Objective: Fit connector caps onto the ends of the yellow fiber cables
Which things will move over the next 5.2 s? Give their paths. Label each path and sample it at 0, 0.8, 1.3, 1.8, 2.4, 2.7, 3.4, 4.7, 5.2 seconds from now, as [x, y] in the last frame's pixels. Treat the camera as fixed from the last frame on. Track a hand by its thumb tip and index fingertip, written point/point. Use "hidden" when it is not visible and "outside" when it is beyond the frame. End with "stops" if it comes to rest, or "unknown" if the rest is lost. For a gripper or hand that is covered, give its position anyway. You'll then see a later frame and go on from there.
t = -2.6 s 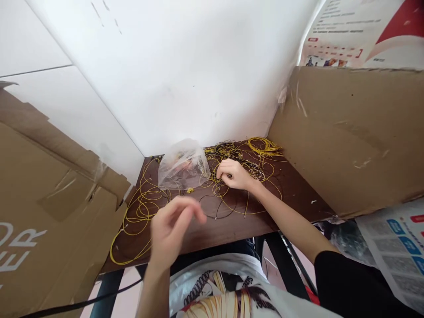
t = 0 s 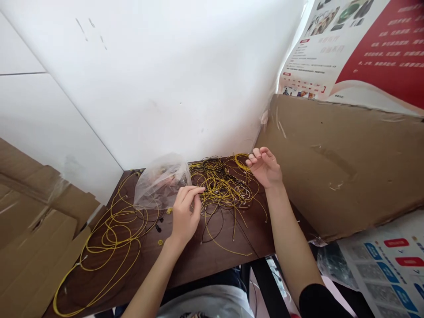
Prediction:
left hand: [198, 196]/[206, 192] [212, 179]/[214, 184] [197, 185]/[200, 185] [201, 189]/[203, 189] [203, 195]/[205, 196] [205, 197]/[207, 199] [205, 198]/[208, 199] [233, 173]/[238, 175] [227, 178]/[232, 174]
right hand: [261, 153]/[257, 154] [245, 158]/[242, 157] [234, 168]/[232, 169] [237, 182]/[237, 181] [240, 178]/[240, 181] [238, 183]/[239, 183] [241, 171]/[242, 173] [237, 166]/[238, 167] [239, 169]/[238, 169]

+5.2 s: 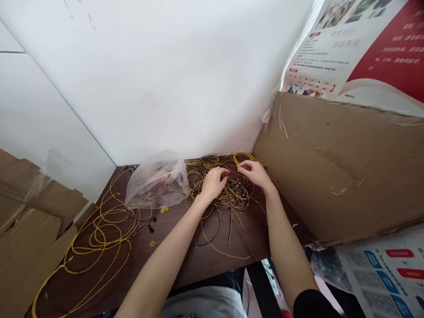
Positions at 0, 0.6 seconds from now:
left hand: [225, 178]/[230, 174] [220, 184]/[227, 185]
right hand: [238, 169]/[237, 169] [231, 181]/[229, 181]

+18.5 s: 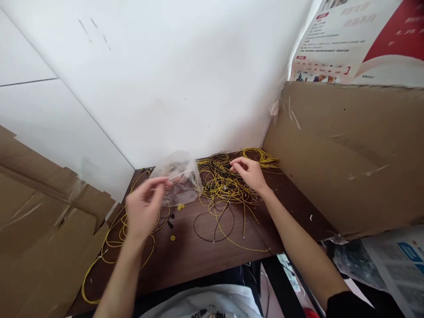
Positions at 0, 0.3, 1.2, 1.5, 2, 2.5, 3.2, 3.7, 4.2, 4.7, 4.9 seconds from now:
tangle of yellow and black fiber cables: [225, 180] [225, 180] [225, 180] [225, 180] [225, 180] [225, 180] [234, 179] stops
right hand: [235, 163]/[231, 164] [245, 167]/[241, 167] [249, 171]/[246, 172] [251, 172]/[246, 170] [253, 174]/[247, 172] [253, 174]/[251, 169] [257, 158]/[260, 156] [249, 158]/[248, 154] [250, 157]/[252, 152] [262, 151]/[263, 150] [259, 153]/[260, 152]

